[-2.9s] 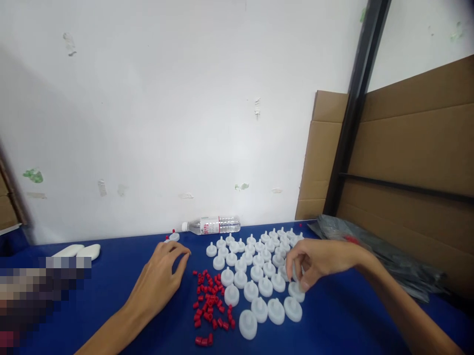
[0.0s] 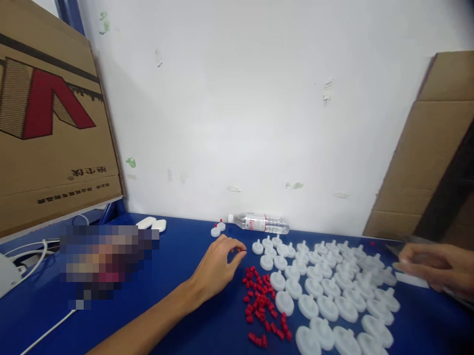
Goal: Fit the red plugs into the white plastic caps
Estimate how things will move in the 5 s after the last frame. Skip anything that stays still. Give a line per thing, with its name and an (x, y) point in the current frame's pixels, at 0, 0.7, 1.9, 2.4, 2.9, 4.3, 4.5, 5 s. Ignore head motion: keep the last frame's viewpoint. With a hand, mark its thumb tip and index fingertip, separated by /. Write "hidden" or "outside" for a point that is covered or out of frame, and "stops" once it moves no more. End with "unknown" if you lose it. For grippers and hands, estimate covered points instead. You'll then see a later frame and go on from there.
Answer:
white plastic cap: (411, 278) (413, 325) stops
white plastic cap: (216, 232) (217, 230) (291, 304) (293, 293) (339, 246) hidden hidden hidden
white plastic cap: (221, 227) (221, 227) (221, 227) (221, 227) (221, 227) (233, 240) (235, 243) (237, 245)
small red plug: (216, 225) hidden (280, 296) hidden hidden (230, 290) stops
small red plug: (221, 220) (221, 220) (221, 220) (221, 220) (221, 220) (231, 231) (234, 234) (235, 236)
left hand: (243, 251)/(247, 252) (222, 232)/(223, 218) (289, 299)/(276, 305) (286, 288)/(280, 309) (242, 236)/(235, 251) (234, 235)/(233, 234) (237, 237)/(236, 236) (238, 239)/(236, 239)
right hand: (397, 248)/(408, 274) (386, 282)/(406, 288) (297, 316)/(291, 298) (299, 298)/(290, 287) (341, 244)/(336, 240) (343, 247)/(342, 252) (343, 251)/(341, 257) (342, 254)/(338, 260)

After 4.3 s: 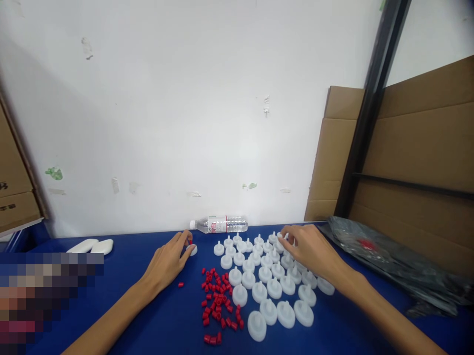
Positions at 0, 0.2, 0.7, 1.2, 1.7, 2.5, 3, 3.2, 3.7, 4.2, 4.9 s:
white plastic cap: (193, 249) (195, 252) (197, 253) (201, 254) (240, 276) (273, 242) (264, 247) (264, 247) (281, 239) (281, 242) hidden
small red plug: (190, 241) (193, 243) (194, 244) (206, 255) (227, 275) hidden hidden hidden hidden hidden hidden
left hand: (192, 244)/(192, 243) (195, 246)/(195, 245) (197, 247)/(195, 248) (204, 249)/(199, 254) (237, 282)/(232, 280) (205, 244)/(198, 257) (209, 254)/(212, 267) (204, 250)/(208, 263) (199, 250)/(198, 262) (190, 296)/(162, 307) (202, 291)/(187, 295)
right hand: (282, 237)/(283, 241) (283, 240)/(282, 245) (283, 243)/(281, 248) (273, 240)/(270, 242) (236, 305)/(230, 261) (269, 245)/(262, 230) (265, 255)/(256, 239) (265, 253)/(257, 240) (275, 237)/(272, 236) (277, 238)/(279, 243) (275, 251)/(278, 255)

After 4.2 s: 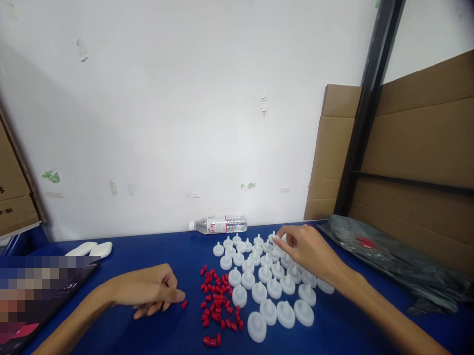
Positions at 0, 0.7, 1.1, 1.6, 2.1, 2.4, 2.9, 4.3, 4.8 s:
left hand: (189, 298)/(161, 310) (201, 293)/(187, 297) (206, 287)/(190, 296) (205, 278)/(193, 294) (185, 257)/(178, 271) (185, 259)/(181, 269) (184, 259)/(180, 270) (186, 266)/(182, 246) (185, 266)/(182, 245)
right hand: (276, 238)/(279, 243) (275, 251)/(277, 255) (274, 251)/(276, 256) (276, 233)/(278, 243) (306, 210)/(306, 222) (312, 227)/(316, 222) (308, 235)/(311, 230) unknown

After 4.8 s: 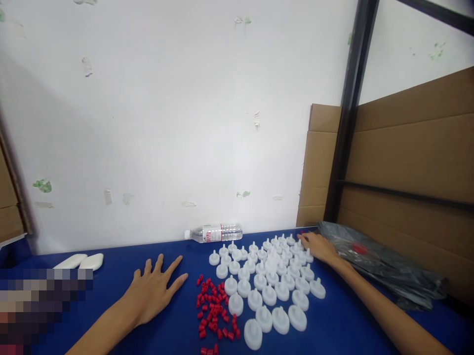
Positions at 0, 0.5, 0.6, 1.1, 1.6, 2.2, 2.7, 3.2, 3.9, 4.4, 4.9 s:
white plastic cap: (253, 334) (253, 334) (253, 334) (253, 334) (252, 333) (253, 292) (243, 304) (243, 307) (246, 310) (245, 312) (235, 327)
left hand: (182, 276)/(178, 255) (182, 278)/(179, 258) (181, 277)/(179, 258) (181, 276)/(179, 258) (209, 322)/(197, 322) (214, 344)/(211, 339) (233, 304)/(229, 309) (235, 319)/(234, 323) (233, 318)/(241, 320) (243, 341)/(232, 286) outside

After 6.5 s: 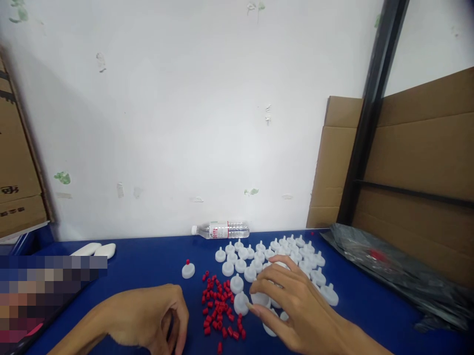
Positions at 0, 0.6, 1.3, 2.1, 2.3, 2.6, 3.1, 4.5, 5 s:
white plastic cap: (260, 299) (254, 307) (247, 316) (248, 327) (246, 316) (192, 253) (173, 273) stops
white plastic cap: (270, 325) (270, 325) (270, 325) (270, 325) (270, 325) (270, 325) (270, 325) hidden (241, 310)
small red plug: hidden (218, 288) (233, 316) hidden hidden hidden hidden (172, 263) (172, 263)
left hand: outside (222, 288)/(223, 286) (233, 320)/(226, 330) (233, 321)/(225, 345) (227, 315)/(230, 325) (183, 247)/(178, 259) (176, 252)/(179, 252) (220, 284)/(231, 283) (230, 299)/(238, 298)
right hand: (253, 304)/(252, 299) (248, 321)/(243, 314) (242, 354)/(243, 340) (246, 345)/(246, 348) (241, 347)/(238, 336) (256, 288)/(247, 265) (254, 299)/(245, 277) (249, 306)/(240, 305) (246, 318)/(250, 330)

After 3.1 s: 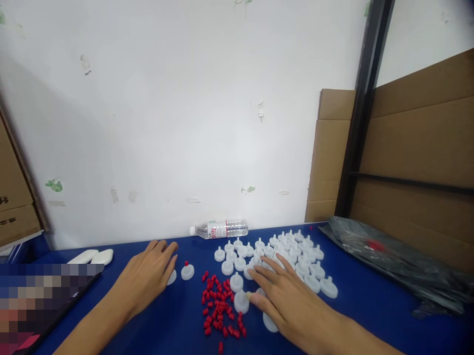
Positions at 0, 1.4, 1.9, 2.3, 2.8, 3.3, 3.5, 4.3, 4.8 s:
white plastic cap: (270, 321) hidden (240, 309) (241, 305) (245, 309) (246, 317) (246, 318) (203, 264) (203, 267)
small red plug: hidden hidden hidden hidden (231, 300) (234, 311) (233, 310) (200, 259) (202, 259)
left hand: (174, 255)/(177, 254) (218, 285)/(229, 283) (228, 299)/(235, 298) (221, 299)/(233, 296) (228, 301)/(234, 297) (231, 310)/(234, 319) (232, 311)/(236, 315) (196, 260)/(204, 257) (199, 268)/(201, 271)
right hand: (253, 297)/(244, 275) (247, 305)/(238, 305) (244, 317)/(248, 329) (248, 313)/(250, 324) (246, 319)/(247, 328) (245, 331)/(254, 341) (244, 331)/(249, 337) (239, 330)/(229, 289) (241, 334)/(232, 310)

